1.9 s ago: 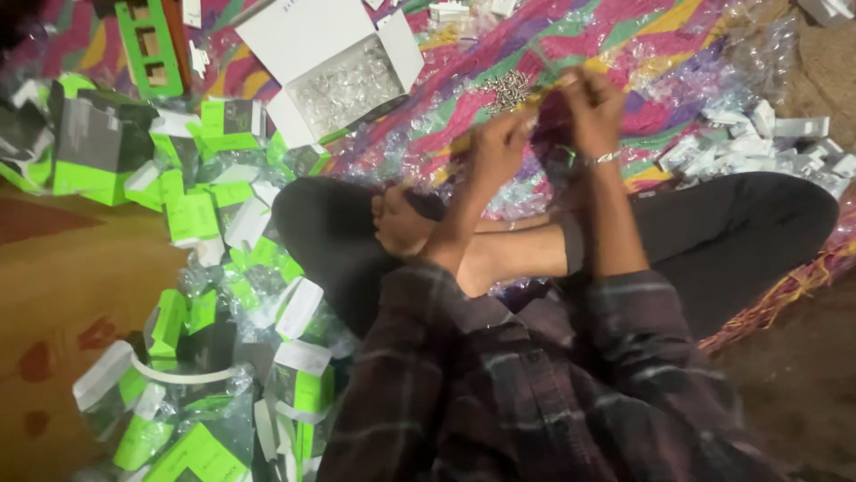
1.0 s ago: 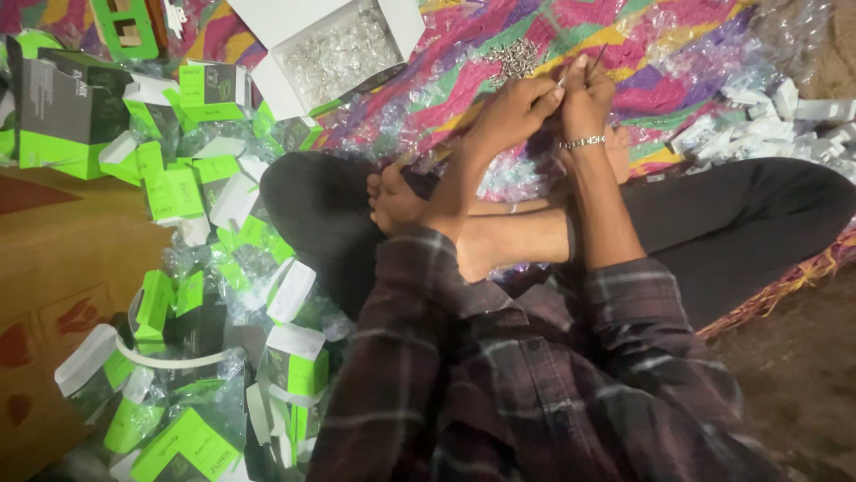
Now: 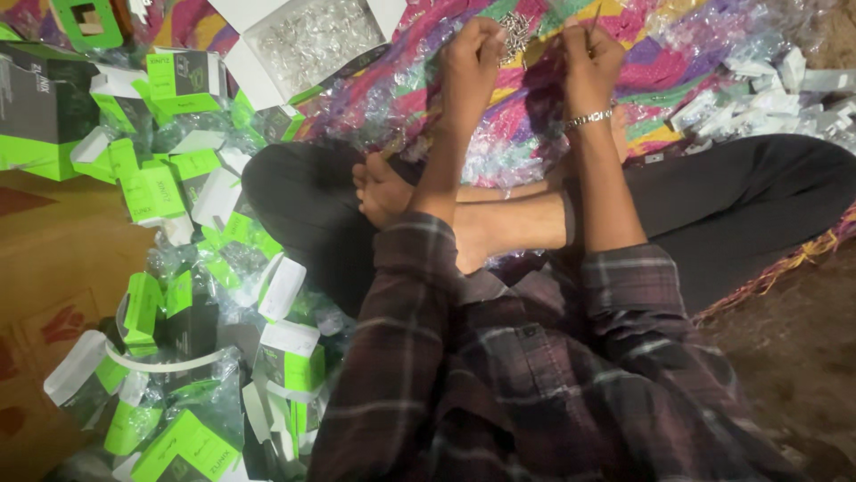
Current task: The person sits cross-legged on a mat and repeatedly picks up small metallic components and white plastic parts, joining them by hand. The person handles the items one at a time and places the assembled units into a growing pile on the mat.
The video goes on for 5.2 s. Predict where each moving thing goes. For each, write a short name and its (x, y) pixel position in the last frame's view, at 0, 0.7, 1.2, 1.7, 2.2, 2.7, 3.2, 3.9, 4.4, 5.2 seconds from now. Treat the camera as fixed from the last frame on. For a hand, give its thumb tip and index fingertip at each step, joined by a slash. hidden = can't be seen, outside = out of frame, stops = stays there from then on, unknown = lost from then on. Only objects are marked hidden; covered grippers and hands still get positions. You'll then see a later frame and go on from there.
thin screwdriver: (590, 39) (566, 43) (550, 47) (500, 97) (529, 67) (554, 46) (559, 44) (576, 32) (574, 32) (515, 64)
small metal terminal: hidden hidden hidden hidden (325, 9) (519, 47) (524, 45) (537, 41) (533, 41) (499, 46)
left hand: (506, 20)/(504, 16) (502, 26)/(497, 10) (513, 33)/outside outside outside (519, 50)/(514, 54) (535, 37)/(535, 20) (546, 35)/(553, 26) (534, 28)/(540, 29) (501, 33)/(507, 39)
right hand: (569, 11)/(557, 41) (536, 36)/(534, 26) (536, 43)/(533, 33) (487, 109)/(487, 97) (511, 63)/(511, 57) (521, 43)/(525, 56) (528, 41)/(529, 35) (550, 18)/(550, 33) (552, 19)/(550, 40) (511, 60)/(505, 37)

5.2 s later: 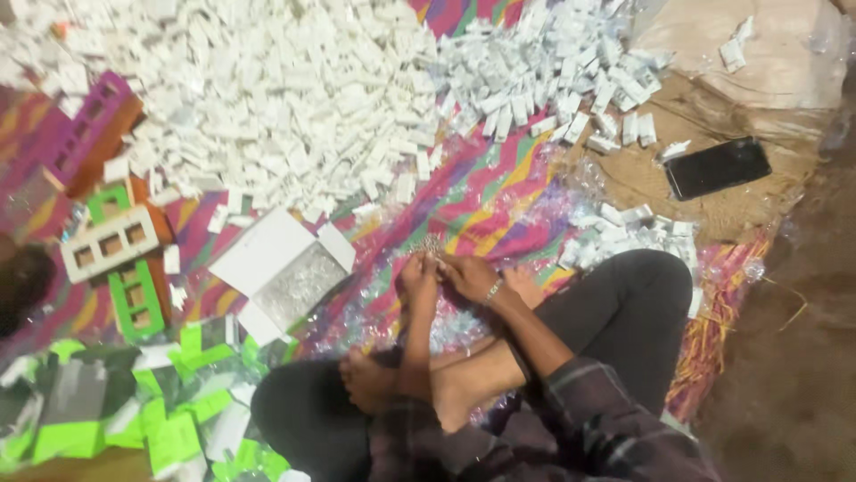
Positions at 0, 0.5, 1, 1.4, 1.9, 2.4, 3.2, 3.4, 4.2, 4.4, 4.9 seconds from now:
thin screwdriver: (448, 268) (440, 278) (439, 268) (437, 264) (442, 247) (446, 258) (459, 247) (457, 250) (457, 252) (459, 251) (465, 242)
small metal terminal: (433, 260) (431, 271) (430, 266) (416, 260) (425, 261) (433, 263) (424, 254) (422, 259) (418, 256) (418, 253) (422, 247)
left hand: (432, 252)/(438, 254) (428, 269)/(428, 266) (430, 273)/(430, 273) (427, 269)/(420, 254) (429, 267)/(427, 266) (437, 269)/(433, 274) (421, 253)/(417, 245) (417, 256)/(416, 246) (418, 252)/(413, 252) (417, 247)/(414, 241) (417, 236)/(415, 227)
right hand: (443, 267)/(435, 253) (433, 275)/(441, 282) (437, 267)/(436, 266) (425, 267)/(422, 259) (429, 255)/(430, 262) (433, 258)/(434, 273) (446, 243)/(448, 252) (442, 245)/(450, 257) (446, 247)/(456, 251) (446, 242)/(455, 243) (448, 237)/(448, 232)

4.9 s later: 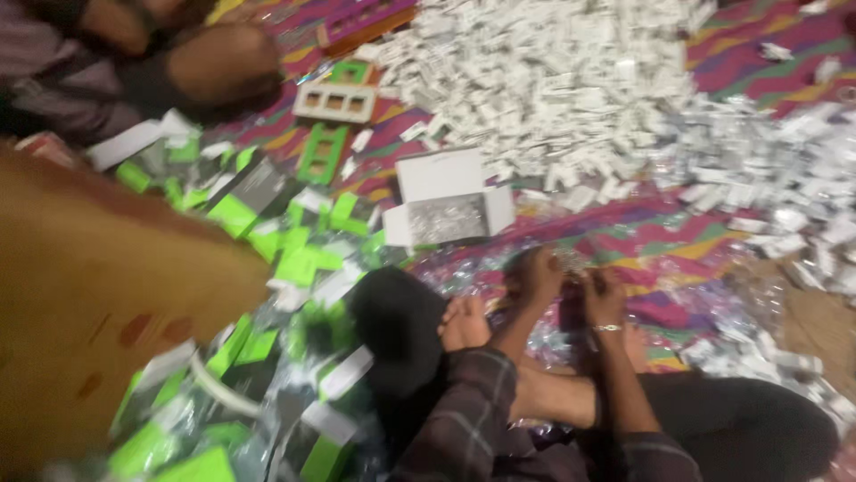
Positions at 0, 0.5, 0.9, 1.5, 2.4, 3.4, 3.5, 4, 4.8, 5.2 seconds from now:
thin screwdriver: (594, 281) (589, 284) (584, 282) (572, 282) (550, 293) (588, 291) (593, 289) (600, 292) (589, 302) (581, 291)
small metal terminal: hidden hidden hidden hidden hidden (549, 278) (551, 278) (567, 288) (578, 289) (563, 282)
left hand: (559, 248)/(563, 239) (550, 254)/(551, 248) (548, 255)/(547, 243) (567, 263)/(566, 274) (451, 220)/(452, 215) (558, 273)/(562, 273) (552, 270)/(557, 267) (574, 283)/(577, 286) (569, 296)/(580, 292) (569, 290)/(568, 269)
right hand: (581, 267)/(583, 263) (580, 269)/(584, 264) (577, 269)/(584, 264) (564, 273)/(565, 263) (542, 286)/(540, 290) (566, 277)/(569, 284) (573, 275)/(573, 281) (582, 279)/(577, 284) (585, 285)/(584, 281) (571, 283)/(569, 280)

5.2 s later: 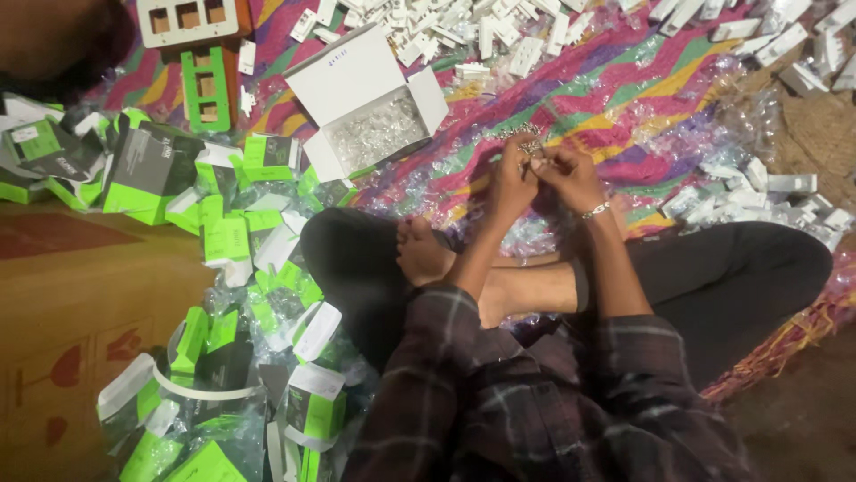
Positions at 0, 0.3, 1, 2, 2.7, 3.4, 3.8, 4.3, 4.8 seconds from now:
thin screwdriver: (551, 159) (556, 146) (567, 150) (563, 154) (577, 139) (536, 159) (545, 153) (566, 140) (545, 168)
small metal terminal: (530, 155) (532, 153) (545, 154) (539, 155) (506, 148) (508, 150) (523, 149) (510, 152) (531, 178)
left hand: (538, 162)/(533, 138) (546, 154)/(548, 149) (553, 150)/(550, 165) (540, 154)/(540, 162) (510, 152)/(508, 159) (505, 133)/(515, 155) (515, 135)/(524, 152) (514, 145)/(511, 144) (536, 184)/(532, 172)
right hand: (538, 154)/(536, 150) (542, 148)/(537, 153) (540, 144)/(539, 147) (545, 138)/(542, 158) (558, 109)/(559, 123) (510, 157)/(514, 146) (528, 142)/(531, 137) (546, 122)/(549, 124) (534, 174)/(541, 168)

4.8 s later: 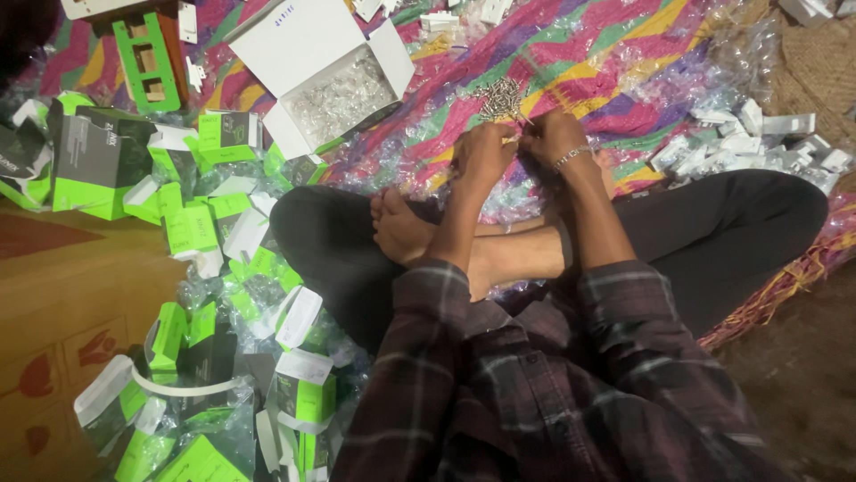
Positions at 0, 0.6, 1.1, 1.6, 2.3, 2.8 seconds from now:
thin screwdriver: (527, 123) (536, 107) (558, 141) (547, 125) (559, 102) (550, 106)
small metal terminal: (514, 135) (512, 107) (472, 100) (521, 113) stops
left hand: (518, 142)/(515, 128) (514, 101)/(517, 93) (471, 90)/(459, 69) (518, 93)/(546, 80) (527, 106)/(533, 114) (530, 117)/(531, 96)
right hand: (516, 130)/(523, 123) (514, 100)/(518, 98) (550, 130)/(552, 125) (525, 117)/(529, 105) (529, 97)/(529, 105) (522, 99)/(526, 110)

